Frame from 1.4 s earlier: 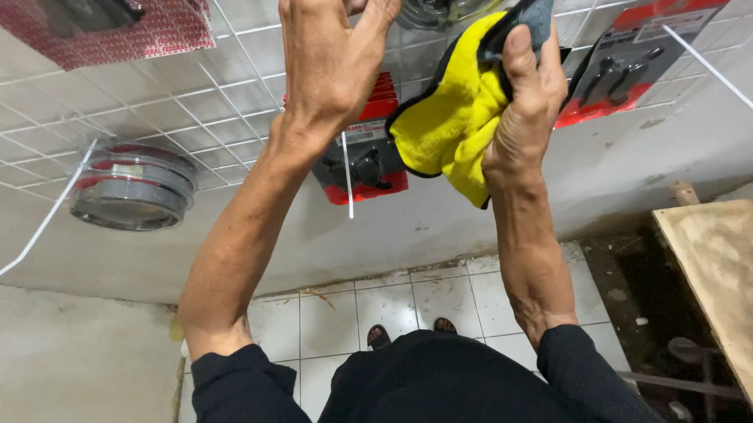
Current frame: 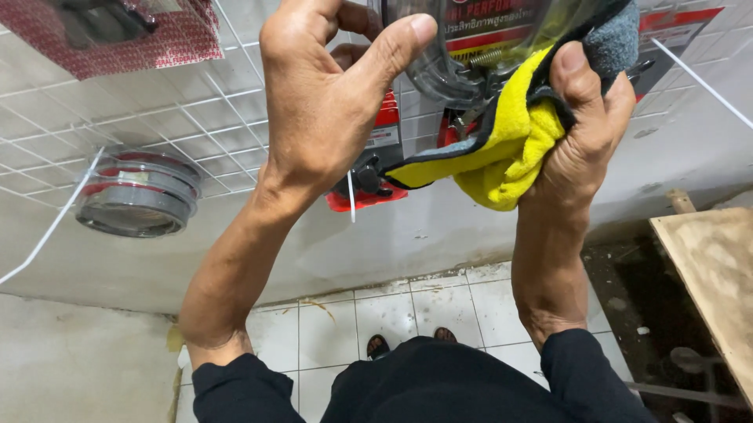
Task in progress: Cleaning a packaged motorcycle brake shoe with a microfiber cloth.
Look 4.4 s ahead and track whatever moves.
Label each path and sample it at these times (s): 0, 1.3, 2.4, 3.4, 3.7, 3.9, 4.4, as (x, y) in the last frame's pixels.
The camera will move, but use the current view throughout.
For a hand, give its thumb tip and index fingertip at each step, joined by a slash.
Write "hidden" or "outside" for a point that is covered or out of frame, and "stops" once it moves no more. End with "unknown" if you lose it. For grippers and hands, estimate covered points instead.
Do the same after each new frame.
round clear THP brake shoe package: (488, 29) (541, 51) (613, 38) (719, 5) (738, 7) (715, 3) (721, 19)
yellow and gray microfiber cloth: (518, 129) (585, 171) (585, 201) (624, 187) (641, 195) (634, 187) (669, 192)
left hand: (427, 31)/(409, 11) (447, 103)/outside (518, 101)/outside unknown
right hand: (584, 64)/(586, 46) (695, 120)/(652, 150) (681, 131)/(667, 96) outside outside outside outside

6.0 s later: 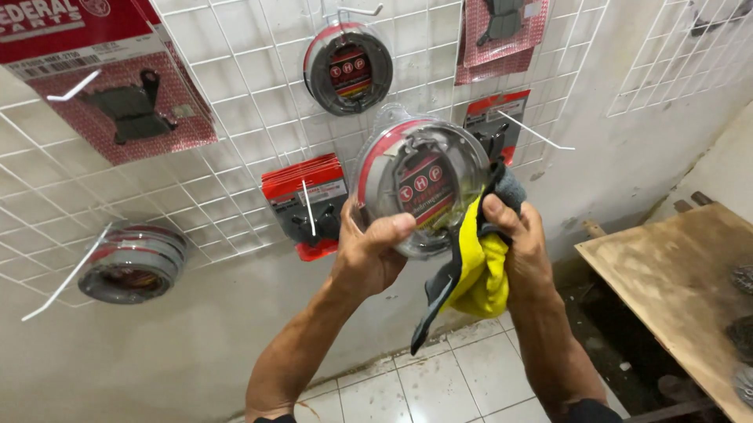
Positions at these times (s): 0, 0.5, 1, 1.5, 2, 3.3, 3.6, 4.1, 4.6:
round clear THP brake shoe package: (421, 186) (438, 192) (419, 210) (402, 201) (410, 250) (399, 267) (388, 266) (389, 297) (393, 296)
yellow and gray microfiber cloth: (476, 258) (575, 186) (493, 178) (451, 211) (466, 245) (444, 266) (428, 283) (431, 295) (452, 297)
left hand: (416, 226)/(409, 166) (421, 209)/(426, 179) (405, 225)/(416, 209) (395, 232)/(404, 178) (437, 305)/(424, 265) (397, 299)/(404, 274) (399, 307)/(404, 276) (411, 348)/(415, 290) (415, 324)/(406, 302)
right hand: (482, 197)/(482, 185) (562, 239)/(587, 214) (439, 258)/(437, 199) (428, 255)/(425, 200) (451, 255)/(460, 219) (421, 310)/(416, 283) (407, 322)/(403, 282) (412, 282)/(412, 271) (427, 285)/(426, 266)

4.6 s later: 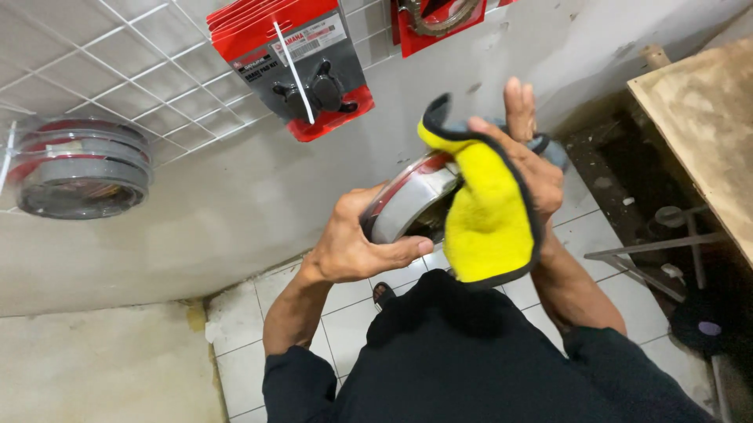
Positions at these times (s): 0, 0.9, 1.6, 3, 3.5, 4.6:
round clear THP brake shoe package: (412, 206) (410, 197) (416, 203) (393, 176) (409, 187) (391, 159)
yellow and gray microfiber cloth: (488, 200) (541, 202) (483, 202) (447, 187) (480, 197) (446, 188)
left hand: (441, 244)/(429, 213) (403, 227)/(410, 183) (437, 237)/(429, 208) (405, 235)/(419, 187) (410, 257)/(404, 199) (393, 193)/(396, 182)
right hand: (456, 184)/(454, 156) (455, 223)/(489, 163) (465, 185)/(462, 172) (417, 210)/(419, 168) (420, 185)/(448, 147) (415, 247)/(411, 197)

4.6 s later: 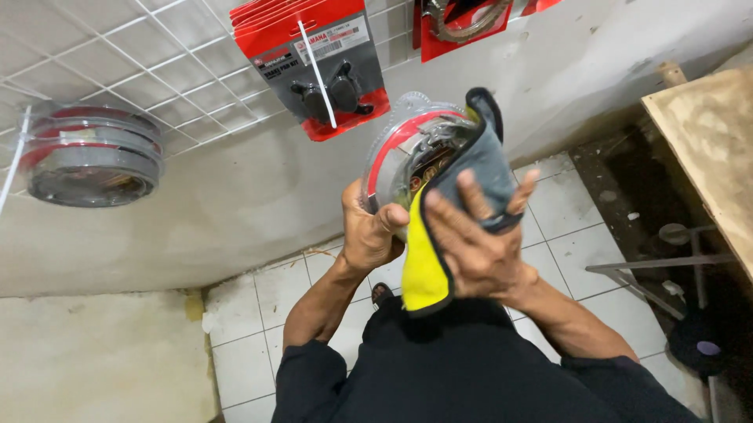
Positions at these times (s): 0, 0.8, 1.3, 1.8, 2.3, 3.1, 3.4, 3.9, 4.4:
round clear THP brake shoe package: (412, 162) (395, 162) (377, 219) (264, 272) (174, 249) (264, 211) (304, 214) (353, 152) (358, 93)
yellow and gray microfiber cloth: (461, 194) (452, 181) (427, 218) (323, 271) (264, 247) (299, 178) (334, 179) (403, 127) (413, 126)
left hand: (413, 199)/(413, 186) (406, 227)/(407, 195) (425, 298)/(394, 252) (311, 327)/(294, 292) (200, 290)/(205, 245) (335, 230)/(297, 215) (366, 222)/(337, 199) (402, 178)/(379, 157) (400, 146)/(374, 137)
right hand: (426, 252)/(424, 201) (431, 274)/(405, 218) (429, 299)/(398, 260) (346, 332)/(305, 311) (258, 274)/(227, 254) (295, 190)/(261, 163) (324, 191)/(303, 174) (374, 145)/(380, 85) (401, 207)/(382, 144)

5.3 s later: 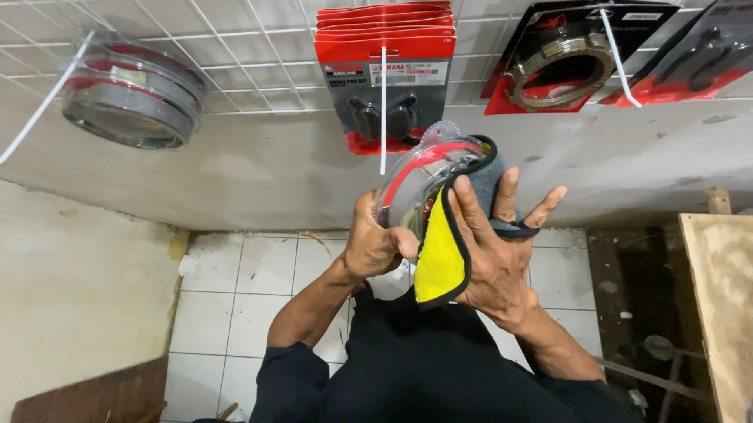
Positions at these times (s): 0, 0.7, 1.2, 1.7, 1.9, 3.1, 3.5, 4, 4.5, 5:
round clear THP brake shoe package: (421, 182) (415, 183) (411, 184) (409, 185) (410, 185) (432, 219) (430, 230) (437, 206) (433, 190) (438, 231)
yellow and gray microfiber cloth: (456, 221) (456, 210) (453, 211) (451, 212) (452, 211) (486, 217) (467, 225) (485, 220) (473, 219) (488, 202)
left hand: (413, 251)/(426, 199) (405, 254)/(415, 212) (407, 258)/(412, 217) (406, 261)/(415, 217) (405, 259)/(412, 218) (458, 282)/(448, 226) (461, 273)/(453, 234) (468, 244)/(446, 225) (454, 226)/(439, 225) (472, 257)/(462, 239)
right hand: (415, 252)/(438, 191) (422, 256)/(414, 215) (416, 255)/(412, 216) (417, 257)/(412, 218) (411, 256)/(410, 219) (461, 209)/(472, 187) (459, 220)/(447, 204) (462, 216)/(506, 162) (445, 240)/(483, 162) (489, 224)/(466, 209)

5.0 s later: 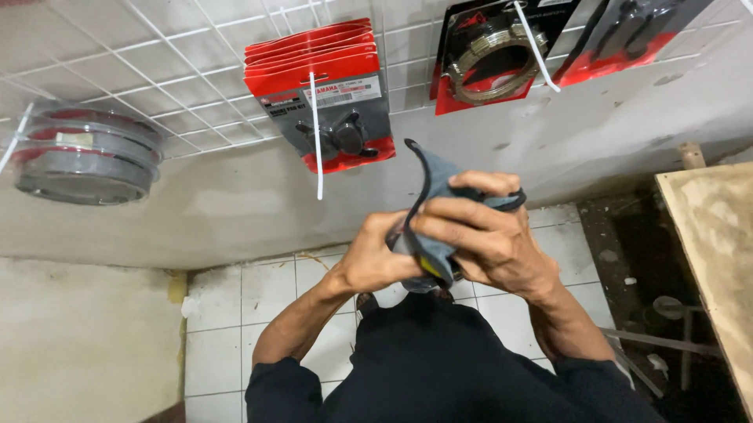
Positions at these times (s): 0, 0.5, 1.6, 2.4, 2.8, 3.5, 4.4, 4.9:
round clear THP brake shoe package: (400, 241) (437, 193) (428, 232) (414, 222) (438, 199) (405, 222) (435, 203) (438, 204)
yellow and gray microfiber cloth: (438, 206) (491, 191) (496, 190) (486, 217) (517, 199) (445, 181) (480, 182) (497, 191)
left hand: (437, 260)/(425, 244) (439, 222)/(432, 201) (423, 249)/(411, 228) (403, 238)/(401, 217) (421, 215)/(425, 186) (436, 241)/(409, 239) (433, 234)/(415, 232) (445, 240)/(432, 227)
right hand: (443, 227)/(418, 216) (476, 202)/(511, 154) (480, 189)/(483, 196) (469, 222)/(482, 236) (448, 224)/(463, 213) (448, 209)/(429, 192) (479, 197)/(481, 171) (485, 188)/(495, 185)

